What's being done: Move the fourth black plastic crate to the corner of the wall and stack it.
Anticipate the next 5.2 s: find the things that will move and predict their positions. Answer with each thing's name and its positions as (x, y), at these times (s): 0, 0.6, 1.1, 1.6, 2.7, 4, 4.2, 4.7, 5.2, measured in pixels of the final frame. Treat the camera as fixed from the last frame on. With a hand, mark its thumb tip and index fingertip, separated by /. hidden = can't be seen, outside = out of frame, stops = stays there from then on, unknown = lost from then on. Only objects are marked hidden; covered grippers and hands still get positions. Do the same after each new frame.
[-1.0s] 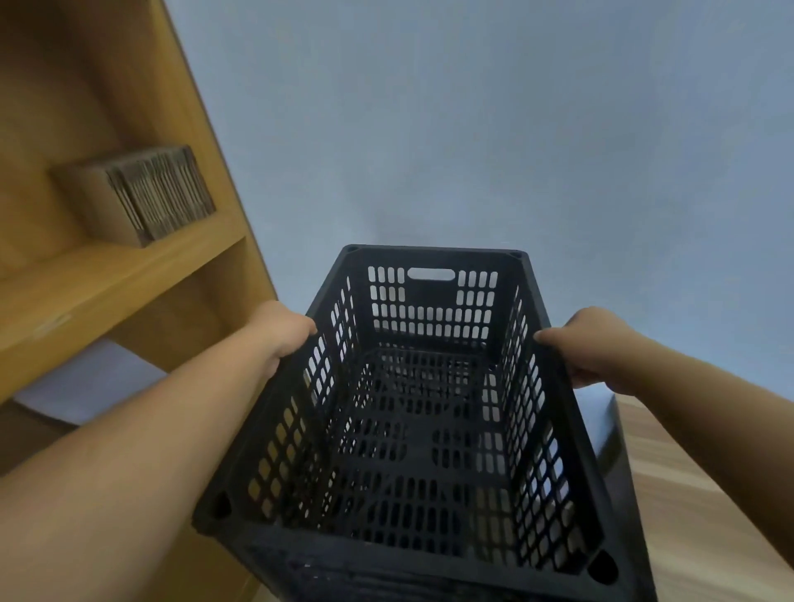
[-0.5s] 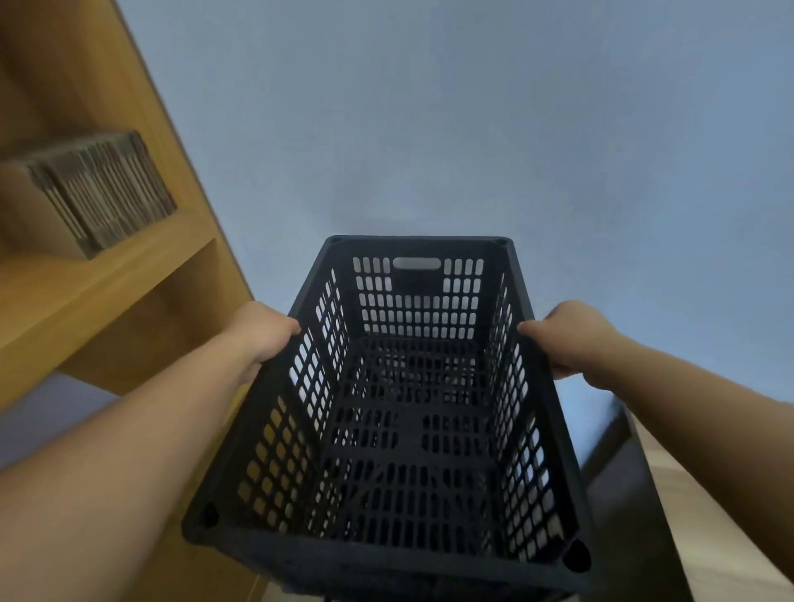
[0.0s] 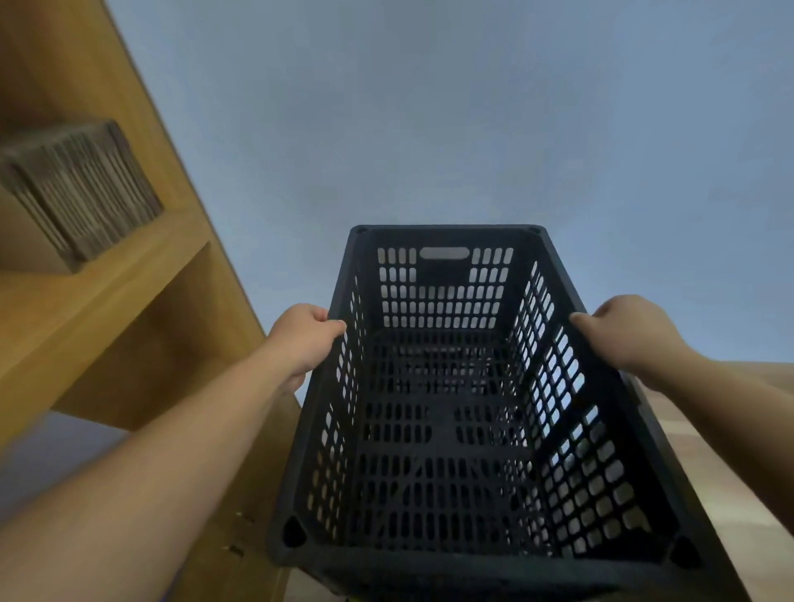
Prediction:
black plastic crate: (457, 410) (457, 408) (464, 400) (463, 402) (509, 423) (510, 415) (517, 401) (531, 368) (543, 375)
left hand: (339, 325)/(342, 340) (342, 320)/(330, 321) (355, 309)/(355, 314) (350, 318)/(359, 336) (400, 380)/(360, 328) (375, 301)/(355, 267) (375, 311)/(345, 278) (397, 329)/(343, 309) (378, 340)/(355, 324)
right hand: (575, 315)/(603, 348) (578, 317)/(589, 342) (608, 392)/(610, 377) (606, 389)/(607, 370) (632, 364)/(644, 319) (662, 424)/(701, 387) (668, 386)/(689, 350) (648, 308)/(647, 280) (705, 345)/(703, 315)

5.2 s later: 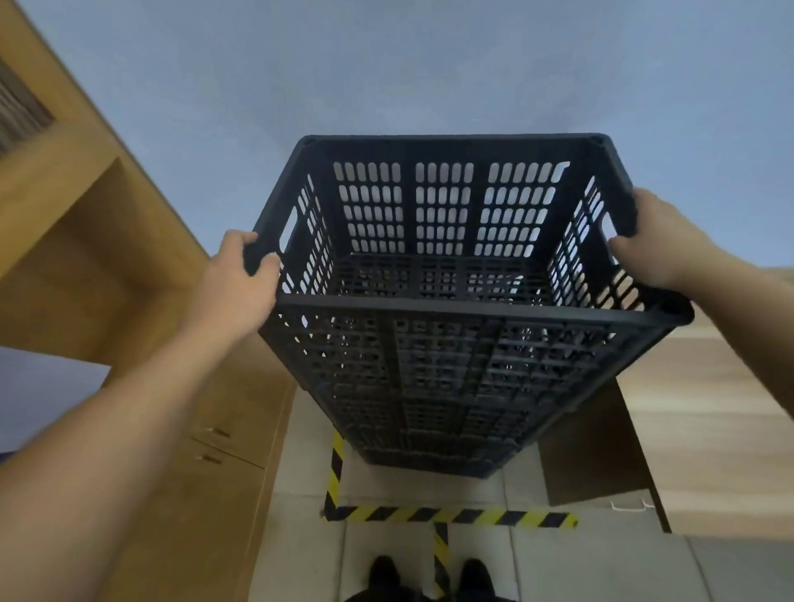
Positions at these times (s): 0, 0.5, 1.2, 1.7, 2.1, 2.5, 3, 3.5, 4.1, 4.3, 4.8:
black plastic crate: (449, 279) (440, 276) (440, 281) (447, 261) (447, 258) (443, 259) (445, 259) (449, 258) (460, 263) stops
left hand: (274, 250)/(255, 236) (271, 253)/(259, 224) (268, 255)/(257, 226) (290, 250)/(272, 225) (273, 232)/(264, 211) (276, 233)/(268, 211) (284, 242)/(272, 211) (278, 243)/(269, 209) (287, 241)/(272, 207) (286, 249)/(272, 214) (271, 247)/(261, 214)
right hand: (613, 241)/(619, 211) (651, 275)/(633, 228) (633, 264)/(642, 259) (642, 228)/(645, 222) (627, 233)/(633, 235) (626, 232)/(630, 234) (636, 225)/(645, 218) (629, 232)/(647, 224) (651, 254)/(647, 235) (655, 252)/(644, 234) (648, 248)/(645, 237)

